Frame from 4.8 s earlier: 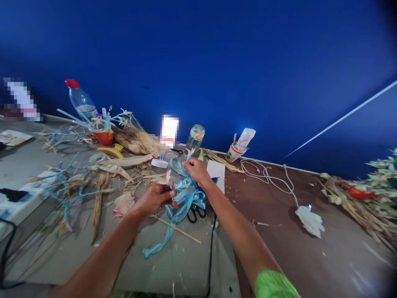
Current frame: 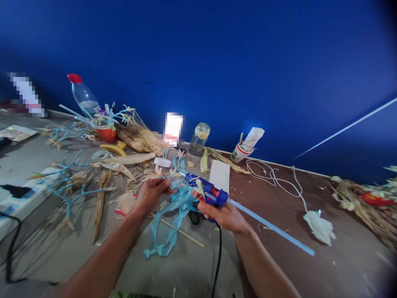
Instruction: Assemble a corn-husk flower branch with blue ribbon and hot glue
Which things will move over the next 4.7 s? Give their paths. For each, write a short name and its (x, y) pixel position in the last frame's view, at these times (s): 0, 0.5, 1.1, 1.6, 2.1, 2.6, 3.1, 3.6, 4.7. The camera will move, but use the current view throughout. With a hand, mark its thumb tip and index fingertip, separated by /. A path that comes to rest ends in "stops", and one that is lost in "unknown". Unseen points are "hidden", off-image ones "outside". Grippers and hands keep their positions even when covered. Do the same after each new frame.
blue hot glue gun: (207, 191) (187, 202) stops
left hand: (173, 182)/(170, 186) (170, 180)/(167, 183) (169, 181)/(167, 181) (169, 180)/(166, 182) (167, 180)/(164, 181) stops
right hand: (198, 202)/(196, 195) (182, 215)/(187, 212) stops

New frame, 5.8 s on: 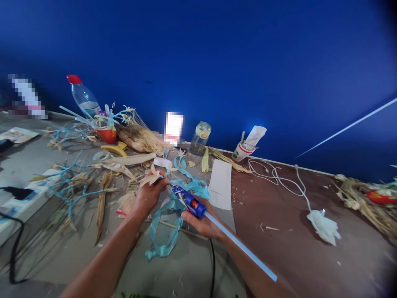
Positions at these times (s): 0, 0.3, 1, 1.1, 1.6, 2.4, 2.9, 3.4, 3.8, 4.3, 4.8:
blue hot glue gun: (189, 202) (188, 203) (192, 203) (194, 202) (196, 200) (216, 187) stops
corn-husk flower branch with blue-wrapped stem: (157, 175) (155, 175) (153, 175) (155, 175) (155, 174) (162, 177) (163, 178) (167, 178) (171, 180) (163, 180) (172, 179)
long light blue ribbon: (173, 210) (173, 210) (174, 209) (174, 209) (175, 207) (183, 204) (177, 211) (179, 209) (178, 212) (177, 213) (176, 215)
left hand: (168, 180)/(165, 178) (167, 179)/(163, 177) (165, 179)/(163, 177) (166, 180)/(164, 178) (166, 179)/(163, 177) (172, 183)/(168, 180) (173, 185)/(171, 185) (175, 185)/(173, 185) (173, 188)/(176, 184) (174, 184)/(175, 184) (177, 185)/(176, 184)
right hand: (183, 214)/(191, 213) (184, 212)/(193, 213) (187, 211)/(195, 215) (187, 211)/(195, 214) (187, 210)/(194, 212) (218, 195)/(221, 185) (177, 188)/(172, 184) (176, 190)/(175, 191) (174, 192)/(174, 191) (177, 189)/(174, 191) (177, 188)/(173, 189)

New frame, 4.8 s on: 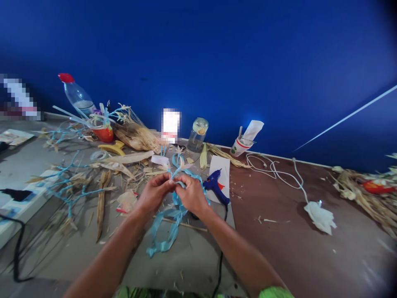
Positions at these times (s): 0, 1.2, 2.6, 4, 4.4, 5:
corn-husk flower branch with blue-wrapped stem: (169, 175) (167, 176) (159, 174) (168, 170) stops
small corn-husk flower sprig: (179, 151) (179, 151) (178, 153) (185, 168) stops
long light blue ribbon: (175, 211) (177, 204) (179, 199) (178, 203) stops
left hand: (174, 182)/(174, 181) (173, 180)/(172, 181) (166, 181)/(164, 181) (168, 179)/(169, 180) (169, 180)/(169, 180) (172, 181)/(171, 180)
right hand: (175, 184)/(171, 186) (177, 184)/(177, 182) (171, 159)/(181, 165) (176, 177)/(174, 177) stops

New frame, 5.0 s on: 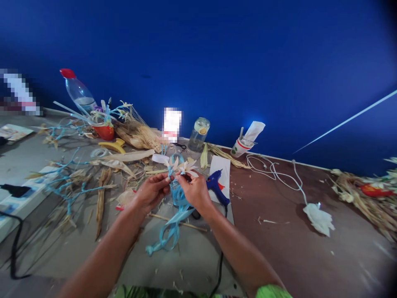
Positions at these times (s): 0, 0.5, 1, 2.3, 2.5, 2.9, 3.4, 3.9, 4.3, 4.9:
corn-husk flower branch with blue-wrapped stem: (171, 169) (170, 169) (168, 168) (169, 168) (170, 169) (171, 169) (170, 169) (165, 167) (164, 167) (156, 165)
small corn-husk flower sprig: (187, 168) (188, 165) (195, 166) (185, 175) (184, 176) (187, 171) (190, 169) (189, 162) (188, 161) (177, 156)
long light blue ribbon: (179, 202) (179, 201) (182, 201) (177, 204) (177, 204) (178, 203) (180, 202) (180, 200) (180, 202) (186, 193)
left hand: (173, 180)/(172, 179) (172, 180)/(172, 178) (172, 178)/(172, 177) (172, 179)/(166, 179) (171, 179)/(167, 179) (172, 179)/(168, 179) (174, 182)/(172, 178) (172, 178)/(169, 175) (170, 177)/(167, 173) (162, 174)/(159, 171)
right hand: (178, 175)/(175, 176) (180, 175)/(178, 176) (182, 173)/(181, 172) (176, 178)/(174, 184) (176, 178)/(174, 185) (178, 177)/(175, 178) (179, 176)/(178, 177) (179, 177)/(178, 171) (177, 185)/(174, 184) (211, 179)/(209, 178)

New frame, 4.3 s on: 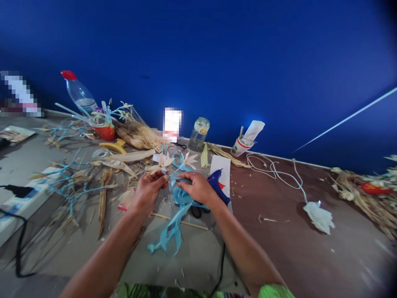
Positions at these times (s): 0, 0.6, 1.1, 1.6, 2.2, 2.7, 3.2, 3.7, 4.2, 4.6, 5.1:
corn-husk flower branch with blue-wrapped stem: (164, 166) (157, 164) (122, 155) (149, 164) (156, 160) (159, 160) (160, 163) (170, 175) (157, 167) (162, 165) (166, 167)
small corn-husk flower sprig: (188, 161) (178, 155) (138, 137) (179, 151) (186, 153) (176, 155) (178, 162) (208, 185) (187, 178) (185, 158) (188, 159)
long light blue ribbon: (181, 201) (186, 193) (187, 195) (187, 202) (181, 202) (184, 201) (185, 198) (187, 197) (185, 194) (184, 198) (180, 203)
left hand: (171, 177)/(168, 173) (163, 173)/(160, 170) (135, 163)/(128, 163) (160, 172)/(157, 168) (163, 172)/(160, 166) (164, 176)/(163, 170) (163, 179)/(161, 174) (164, 189)/(167, 184) (157, 183)/(156, 178) (161, 177)/(160, 173) (168, 178)/(166, 174)
right hand: (178, 184)/(175, 183) (212, 178)/(210, 177) (219, 196)/(218, 199) (228, 177)/(216, 165) (185, 190)/(178, 183) (185, 155)/(183, 162) (190, 155)/(195, 162) (190, 152)/(191, 157) (216, 148)/(205, 125) (176, 162)/(170, 157) (170, 177)/(166, 174)

